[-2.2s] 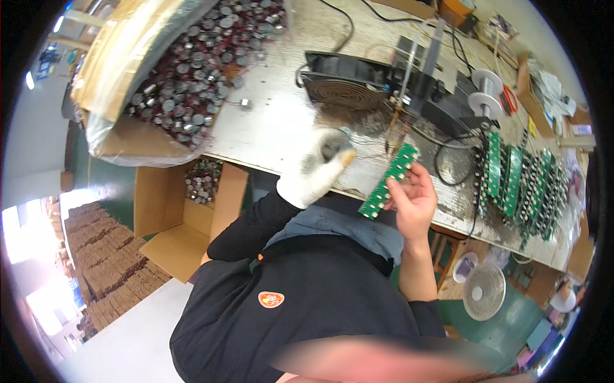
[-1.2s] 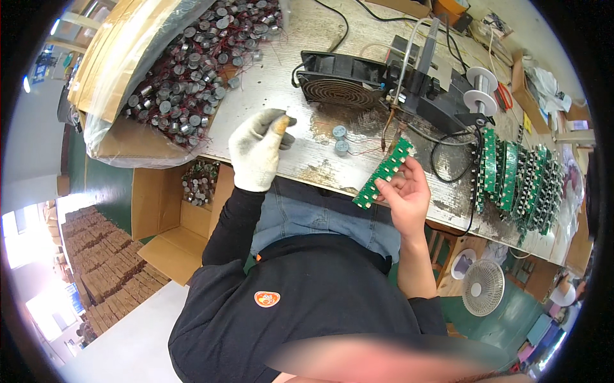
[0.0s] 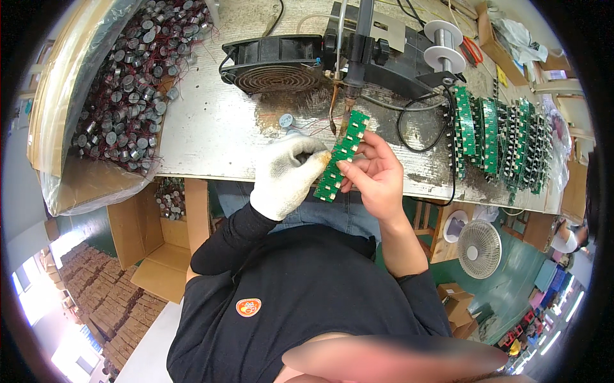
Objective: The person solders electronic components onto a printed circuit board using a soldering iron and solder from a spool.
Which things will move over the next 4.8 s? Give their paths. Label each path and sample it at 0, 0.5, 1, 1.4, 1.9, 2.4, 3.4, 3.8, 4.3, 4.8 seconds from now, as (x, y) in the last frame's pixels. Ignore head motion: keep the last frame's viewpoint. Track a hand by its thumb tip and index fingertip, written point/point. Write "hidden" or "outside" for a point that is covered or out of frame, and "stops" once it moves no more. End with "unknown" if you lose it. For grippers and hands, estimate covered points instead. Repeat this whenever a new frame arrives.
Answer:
green circuit board strip: (342, 155) (344, 155) (347, 153) (344, 157) (344, 157) (344, 158) (357, 139) stops
small round silver motor with wires: hidden hidden hidden hidden hidden hidden hidden (190, 122) (221, 126) (270, 153)
left hand: (322, 157)/(321, 152) (325, 151)/(327, 152) (327, 148)/(329, 147) (325, 151)/(327, 152) (329, 147)/(328, 148) (329, 146)/(330, 148) (193, 90)/(175, 95) (197, 121)/(187, 122) (206, 118)/(200, 113) (270, 136)/(270, 126)
right hand: (344, 166)/(355, 132) (347, 168)/(358, 131) (347, 166)/(360, 131) (346, 169)/(357, 134) (346, 170)/(358, 135) (346, 170)/(358, 136) (352, 158)/(373, 118) stops

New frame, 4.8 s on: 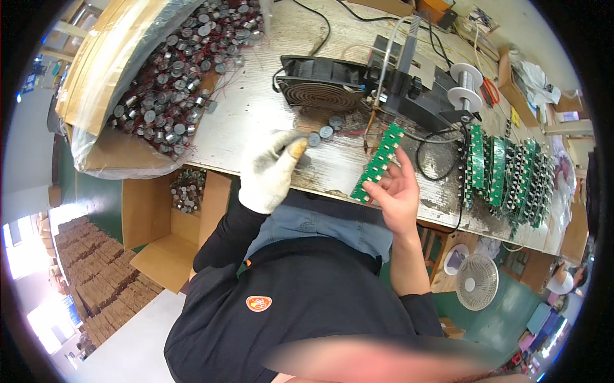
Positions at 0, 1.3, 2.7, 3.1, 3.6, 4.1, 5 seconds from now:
small round silver motor with wires: (303, 161) hidden hidden hidden hidden hidden (312, 137)
left hand: (307, 145)/(306, 137) (354, 162)/(357, 167) (356, 165)/(359, 167) (354, 163)/(357, 168) (351, 159)/(354, 163) (350, 160)/(352, 163) (223, 88)/(221, 78)

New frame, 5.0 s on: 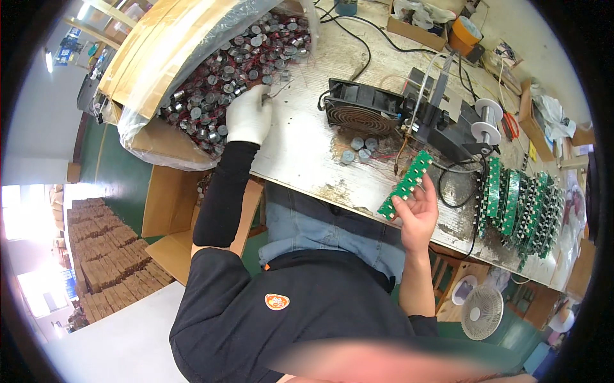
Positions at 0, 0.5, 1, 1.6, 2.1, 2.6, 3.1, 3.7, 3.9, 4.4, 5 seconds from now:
small round silver motor with wires: (266, 98) (276, 129) hidden hidden hidden hidden hidden hidden hidden (344, 168) (344, 168)
small round silver motor with wires: hidden hidden (275, 120) (275, 120) (275, 120) (275, 120) (275, 120) (275, 120) (275, 120) (288, 115) (310, 149)
left hand: (268, 99)/(267, 90) (281, 110)/(279, 105) (332, 156)/(333, 151) (381, 186)/(380, 187) (380, 184)/(381, 184) (379, 186)/(379, 187) (385, 185)/(382, 185) (384, 182)/(382, 183) (378, 186)/(370, 177) (288, 126)/(286, 113) (313, 136)/(315, 127)

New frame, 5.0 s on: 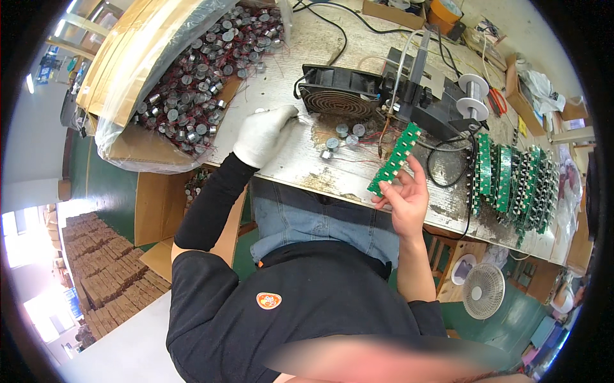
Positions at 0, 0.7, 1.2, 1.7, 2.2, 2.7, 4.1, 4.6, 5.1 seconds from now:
green circuit board strip: (395, 159) (394, 159) (397, 153) (400, 149) (399, 150) (398, 153) (405, 152) stops
small round silver motor with wires: (291, 140) (322, 182) hidden hidden hidden hidden (327, 160) stops
left hand: (293, 125)/(294, 117) (333, 160)/(340, 162) (365, 173)/(362, 176) (368, 173)/(365, 176) (368, 171)/(366, 176) (368, 169)/(370, 171) (264, 117)/(255, 108) (238, 93)/(234, 94) (267, 126)/(268, 120)

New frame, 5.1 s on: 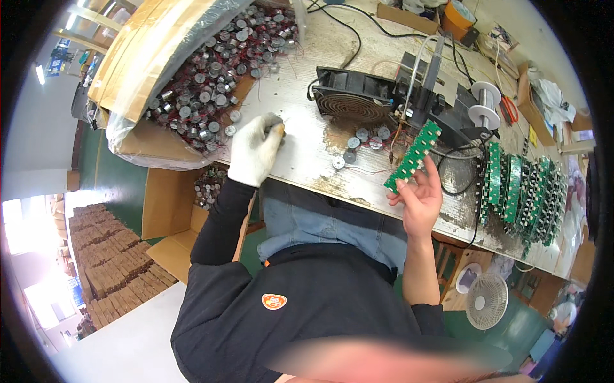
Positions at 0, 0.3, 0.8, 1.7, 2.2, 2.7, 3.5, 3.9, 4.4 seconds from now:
green circuit board strip: (414, 156) (415, 157) (414, 156) (419, 150) (418, 149) (417, 152) (415, 152) (411, 187) (351, 230)
small round silver motor with wires: (279, 140) (328, 171) hidden hidden hidden hidden hidden hidden hidden
left hand: (280, 126)/(281, 121) (327, 157)/(328, 155) (365, 181)/(365, 179) (377, 173)/(375, 177) (377, 172)/(376, 177) (378, 173)/(379, 178) (378, 172)/(378, 178) (358, 209)/(360, 190) (374, 242)/(376, 227)
right hand: (400, 182)/(422, 155) (400, 184)/(422, 155) (399, 186)/(422, 153) (405, 176)/(429, 145) (404, 177)/(427, 146) (404, 179)/(427, 148) (402, 179)/(425, 149) (397, 213)/(417, 179) (396, 247)/(405, 228)

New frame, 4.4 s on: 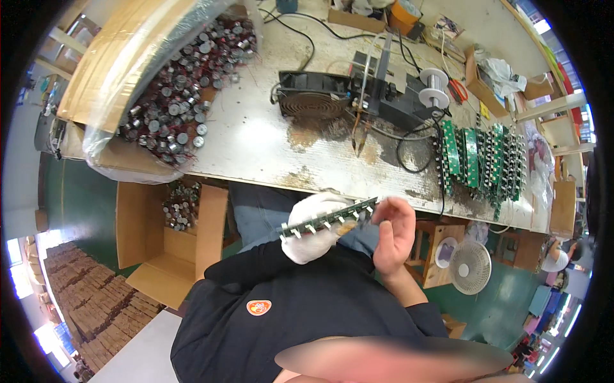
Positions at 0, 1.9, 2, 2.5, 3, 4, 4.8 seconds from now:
green circuit board strip: (329, 217) (223, 119) (221, 120) (226, 123) (230, 122) (243, 116) (148, 214)
left hand: (353, 224)/(352, 211) (229, 130)/(227, 117) (225, 131)/(224, 119) (219, 133)/(223, 122) (211, 137)/(215, 125) (224, 136)/(227, 127) (157, 207)/(162, 207)
right hand: (374, 226)/(379, 208) (246, 105)/(242, 108) (239, 110)/(240, 107) (239, 114)/(245, 107) (234, 116)/(241, 107) (237, 116)/(238, 119) (261, 205)/(261, 184)

